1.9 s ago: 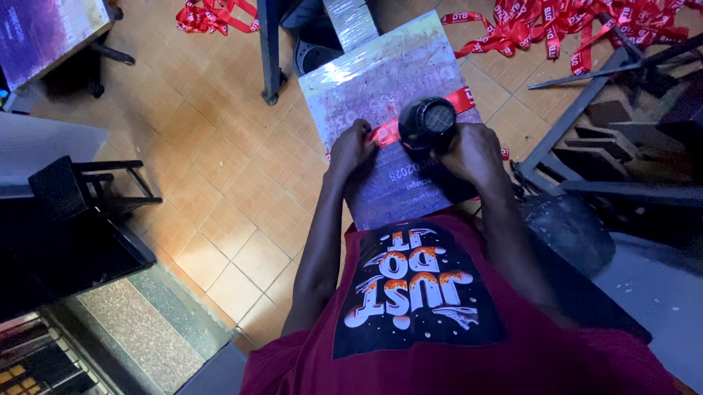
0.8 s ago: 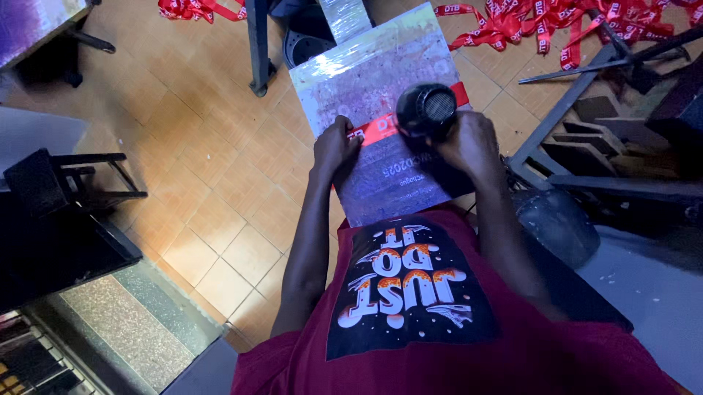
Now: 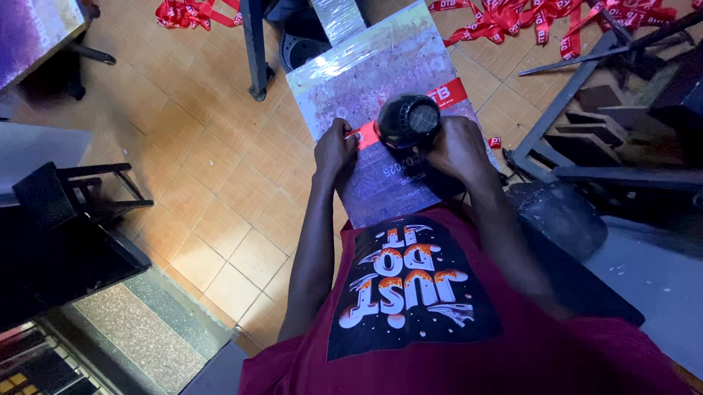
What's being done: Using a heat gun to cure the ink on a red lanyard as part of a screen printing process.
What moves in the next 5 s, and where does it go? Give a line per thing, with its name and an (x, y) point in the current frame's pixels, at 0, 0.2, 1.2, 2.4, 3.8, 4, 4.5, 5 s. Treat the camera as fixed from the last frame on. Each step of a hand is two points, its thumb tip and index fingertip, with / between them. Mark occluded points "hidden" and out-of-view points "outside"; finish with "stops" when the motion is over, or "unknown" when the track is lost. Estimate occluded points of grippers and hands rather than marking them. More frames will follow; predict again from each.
black heat gun: (410, 122) (419, 111) (434, 100) (420, 123) (411, 119) (430, 108) (415, 111) (417, 114)
red printed lanyard ribbon: (370, 134) (377, 129) (380, 131) (378, 132) (377, 132) (384, 129) (381, 128) (377, 130)
left hand: (357, 135)/(347, 130) (355, 134)/(347, 130) (329, 153)/(322, 147) (364, 138)/(360, 131) (375, 134)/(372, 117) (359, 138)/(358, 126) (374, 129)/(373, 117) (364, 132)/(360, 124)
right hand: (418, 147)/(433, 135) (425, 136)/(443, 128) (447, 127)/(460, 119) (433, 146)/(446, 138) (421, 140)/(432, 134) (437, 138)/(452, 126) (423, 136)/(437, 127) (425, 141)/(439, 132)

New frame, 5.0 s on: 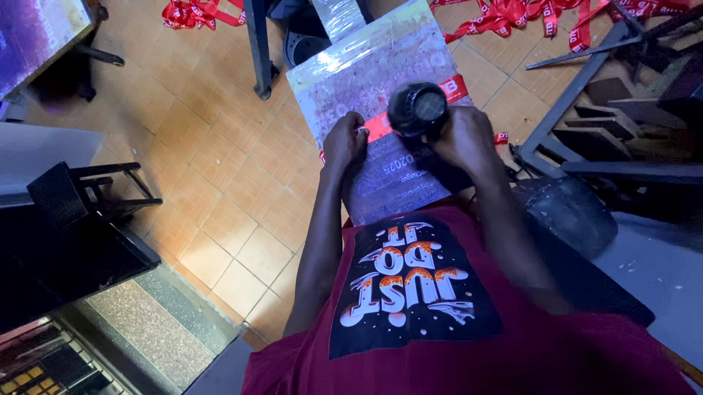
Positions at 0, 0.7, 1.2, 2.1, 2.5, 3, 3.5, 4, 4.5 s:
black heat gun: (418, 110) (437, 96) (401, 113) (404, 118) (457, 96) (429, 109) (451, 95) (435, 95) (423, 116)
red printed lanyard ribbon: (379, 126) (388, 121) (370, 130) (370, 129) (394, 120) (388, 125) (396, 119) (391, 121) (383, 124)
left hand: (366, 129)/(362, 120) (364, 127)/(360, 120) (364, 129)/(361, 122) (365, 130)/(359, 122) (360, 128)/(359, 125) (384, 125)/(379, 112) (376, 127)/(372, 120) stops
right hand: (427, 136)/(441, 127) (442, 123)/(458, 117) (413, 135)/(426, 128) (410, 139)/(426, 136) (460, 127)/(477, 119) (441, 132)/(453, 123) (458, 125)/(476, 118) (444, 116)/(461, 113) (433, 136)/(449, 131)

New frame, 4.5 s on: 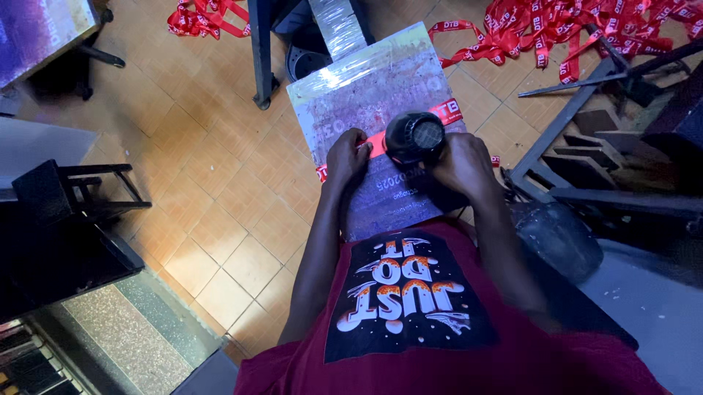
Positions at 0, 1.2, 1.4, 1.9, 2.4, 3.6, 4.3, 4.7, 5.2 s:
black heat gun: (415, 139) (430, 126) (431, 124) (428, 126) (421, 130) (418, 127) (429, 120) stops
right hand: (424, 159)/(440, 155) (433, 154)/(453, 143) (434, 152)/(453, 145) (437, 150)/(451, 142) (427, 155)/(441, 146) (422, 153)/(439, 145) (430, 147)/(448, 143) stops

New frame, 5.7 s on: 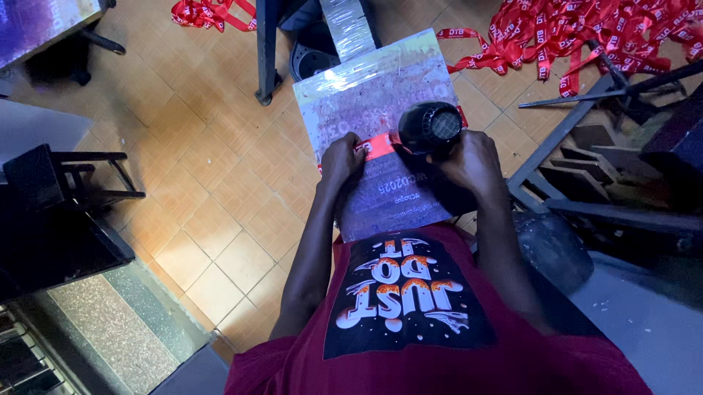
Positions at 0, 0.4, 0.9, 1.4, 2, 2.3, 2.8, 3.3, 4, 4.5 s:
left hand: (365, 150)/(358, 146) (366, 147)/(362, 146) (348, 152)/(341, 151) (357, 148)/(351, 147) (358, 148)/(350, 148) (360, 148)/(352, 147) (359, 146)/(352, 146) (359, 146)/(352, 146) (352, 150)/(346, 150) (358, 144)/(353, 143)
right hand: (428, 156)/(450, 148) (426, 161)/(444, 152) (431, 157)/(449, 149) (424, 156)/(444, 147) (426, 157)/(447, 149) (424, 155)/(444, 147) (422, 156)/(441, 148) (423, 155)/(440, 148) (427, 154)/(448, 147) (441, 152)/(453, 148)

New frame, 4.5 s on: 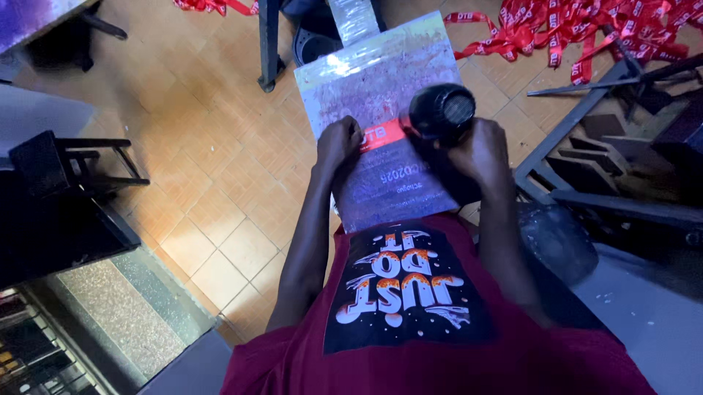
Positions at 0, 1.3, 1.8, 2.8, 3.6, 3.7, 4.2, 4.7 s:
black heat gun: (442, 113) (444, 113) (455, 108) (436, 125) (444, 104) (456, 103) (435, 117) (429, 120)
red printed lanyard ribbon: (383, 134) (388, 133) (387, 132) (391, 131) (396, 128) (398, 128) (387, 132) (385, 138)
left hand: (361, 133)/(355, 132) (367, 138)/(359, 135) (352, 140)/(345, 139) (378, 134)/(370, 126) (377, 135)/(371, 126) (378, 135)/(371, 127) (374, 133)/(369, 129) (374, 143)/(366, 135)
right hand: (445, 142)/(458, 138) (437, 142)/(458, 137) (446, 137)/(470, 133) (442, 151)/(455, 146) (449, 132)/(468, 126) (457, 133)/(480, 126) (443, 140)/(460, 135) (436, 142)/(452, 136)

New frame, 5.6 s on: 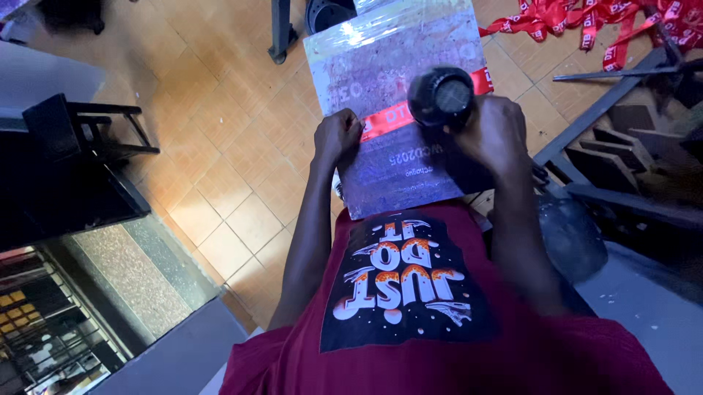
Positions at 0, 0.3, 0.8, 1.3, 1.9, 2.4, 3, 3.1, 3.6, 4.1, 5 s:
black heat gun: (440, 99) (415, 118) (424, 117) (423, 117) (434, 103) (415, 109) (419, 115) (430, 108) (413, 119) (444, 100) (460, 97)
red printed lanyard ribbon: (390, 120) (375, 125) (386, 121) (388, 121) (393, 113) (378, 120) (379, 120) (386, 119) (374, 122) (391, 116) (400, 112)
left hand: (361, 123)/(355, 128) (365, 125)/(356, 127) (380, 121)/(374, 118) (384, 119)/(381, 116) (384, 112)/(387, 99) (369, 121)/(367, 113) (369, 123)/(365, 114) (369, 123)/(364, 114) (366, 122)/(364, 115) (365, 122)/(363, 113) (357, 121)/(355, 114)
right hand: (449, 126)/(469, 122) (430, 140)/(443, 136) (433, 144)/(449, 136) (431, 146)/(449, 137) (444, 130)/(460, 125) (433, 132)/(440, 127) (429, 140)/(443, 131) (442, 139)/(456, 129) (428, 144)/(439, 138) (452, 127)/(468, 123) (462, 125)/(480, 123)

